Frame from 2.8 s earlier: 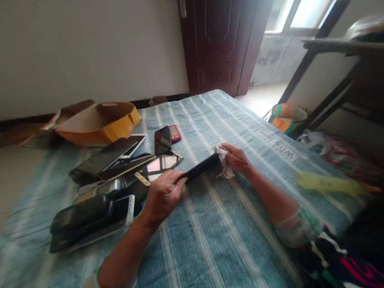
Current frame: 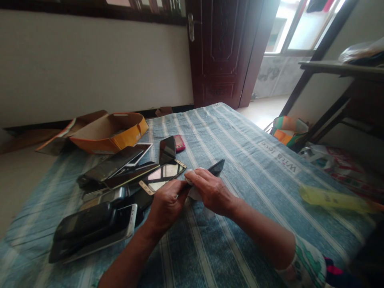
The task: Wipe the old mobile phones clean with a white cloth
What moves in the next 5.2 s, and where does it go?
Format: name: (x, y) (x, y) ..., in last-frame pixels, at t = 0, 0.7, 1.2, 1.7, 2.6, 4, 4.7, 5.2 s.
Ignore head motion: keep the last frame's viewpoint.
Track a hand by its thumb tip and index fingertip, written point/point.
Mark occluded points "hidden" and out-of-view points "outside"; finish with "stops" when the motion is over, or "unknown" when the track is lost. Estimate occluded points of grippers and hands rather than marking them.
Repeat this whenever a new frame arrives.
black smartphone: (214, 170) (215, 169) (199, 182) (200, 180) (202, 179) (182, 186) (175, 192) (177, 189)
white cloth: (193, 189) (194, 191) (206, 183) (209, 179) (229, 179) (195, 188) (189, 186) (201, 186)
left hand: (189, 188)/(191, 188) (188, 188)/(191, 190) (188, 189)/(191, 189) (188, 188)/(191, 189) (188, 189)/(191, 190) (182, 188)/(187, 187) (172, 191)/(173, 199) (169, 191)/(173, 194)
right hand: (196, 185)/(183, 179) (195, 186)/(187, 187) (207, 176)/(198, 178) (210, 173)/(202, 173) (219, 165)/(216, 161) (191, 174)/(186, 178) (183, 175)/(173, 176) (185, 170)/(181, 162)

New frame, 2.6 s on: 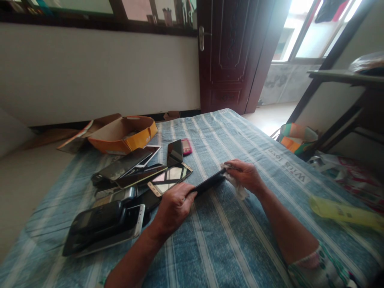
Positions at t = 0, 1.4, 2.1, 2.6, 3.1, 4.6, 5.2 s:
black smartphone: (208, 183) (190, 188) (183, 194) (184, 191) (181, 190) (175, 193) (172, 194)
white cloth: (236, 184) (203, 191) (197, 189) (209, 190) (201, 193) (197, 197) (197, 204)
left hand: (195, 192)/(198, 193) (190, 191)/(195, 190) (180, 193)/(181, 200) (178, 192)/(180, 196) (175, 194)/(179, 196) (166, 187)/(170, 188) (162, 185)/(167, 186)
right hand: (226, 170)/(222, 166) (199, 177)/(194, 180) (192, 178)/(182, 178) (193, 173)/(189, 165) (191, 179)/(187, 173) (189, 179)/(185, 178) (190, 190)/(187, 194)

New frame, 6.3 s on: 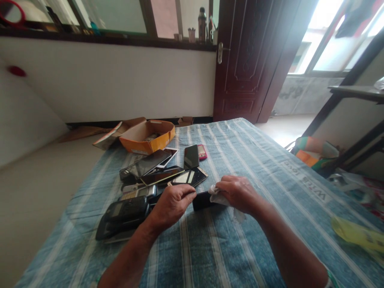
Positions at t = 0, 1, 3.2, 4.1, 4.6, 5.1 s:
black smartphone: (206, 201) (217, 197) hidden (227, 149) stops
white cloth: (221, 199) (244, 201) (253, 194) stops
right hand: (221, 189)/(220, 194) (235, 186)/(232, 187) (248, 180)/(244, 181) stops

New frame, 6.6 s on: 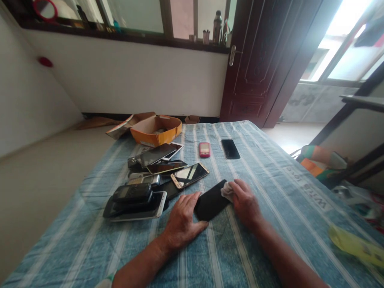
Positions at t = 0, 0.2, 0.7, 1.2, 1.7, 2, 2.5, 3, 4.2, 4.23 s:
black smartphone: (212, 201) (211, 200) (210, 201) (217, 194) (208, 202) (216, 193) stops
white cloth: (227, 190) (224, 191) (221, 195) (199, 204) (220, 189) (197, 201) (201, 203) (198, 204) (202, 205) (202, 205)
left hand: (202, 221)/(203, 195) (202, 220)/(204, 194) (202, 220)/(202, 193) (200, 216)/(201, 191) (201, 218)/(200, 191) (188, 204)/(190, 190) (187, 201)/(188, 189) (197, 216)/(196, 194) (198, 221)/(199, 195) (197, 221)/(199, 195)
right hand: (234, 192)/(227, 184) (226, 198)/(223, 188) (229, 203)/(219, 192) (207, 210)/(197, 202) (226, 196)/(217, 186) (201, 211)/(194, 200) (212, 209)/(202, 201) (199, 213)/(191, 204) (208, 215)/(199, 205) (208, 215)/(199, 205)

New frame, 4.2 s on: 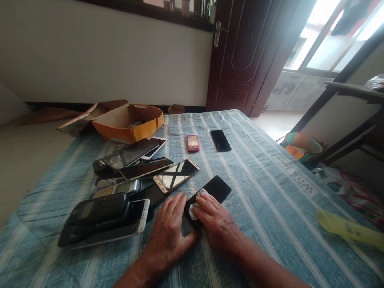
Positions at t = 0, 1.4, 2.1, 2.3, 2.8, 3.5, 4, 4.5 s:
black smartphone: (211, 194) (208, 197) (212, 195) (212, 194) (203, 205) (203, 206) (202, 206) (205, 203)
white cloth: (194, 209) (194, 215) (185, 201) (186, 201) (215, 183) (204, 188) (212, 191) (211, 200)
left hand: (190, 226)/(189, 198) (177, 210)/(186, 198) (177, 210)/(182, 196) (182, 211)/(183, 196) (197, 225)/(191, 199) stops
right hand: (202, 220)/(191, 210) (199, 227)/(188, 218) (187, 215)/(179, 205) (190, 209)/(183, 204) (220, 186)/(213, 181) (211, 192)/(202, 189) (219, 200)/(210, 190) (217, 211)/(208, 200)

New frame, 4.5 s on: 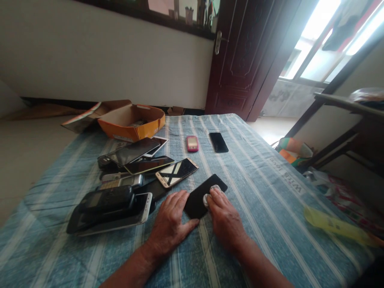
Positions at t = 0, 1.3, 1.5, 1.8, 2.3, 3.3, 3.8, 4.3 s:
black smartphone: (203, 198) (205, 198) (204, 198) (203, 198) (203, 198) (220, 186) stops
white cloth: (209, 197) (226, 192) (227, 196) (225, 199) (230, 200) (208, 220) (208, 198) (195, 187)
yellow spray bottle: (334, 226) (334, 226) (334, 226) (334, 226) (334, 226) (334, 226) (334, 226) (326, 218)
left hand: (194, 216)/(191, 195) (195, 218)/(190, 195) (195, 219)/(191, 195) (194, 219)/(191, 195) (195, 219)/(191, 196) (211, 216)/(202, 198) (208, 190)/(207, 187) (193, 185)/(192, 171)
right hand: (214, 207)/(206, 197) (231, 191)/(222, 184) (231, 189)/(226, 183) (227, 189)/(226, 183) (229, 191)/(231, 180) (211, 200)/(212, 190) (285, 198)/(282, 189) (353, 218)/(362, 231)

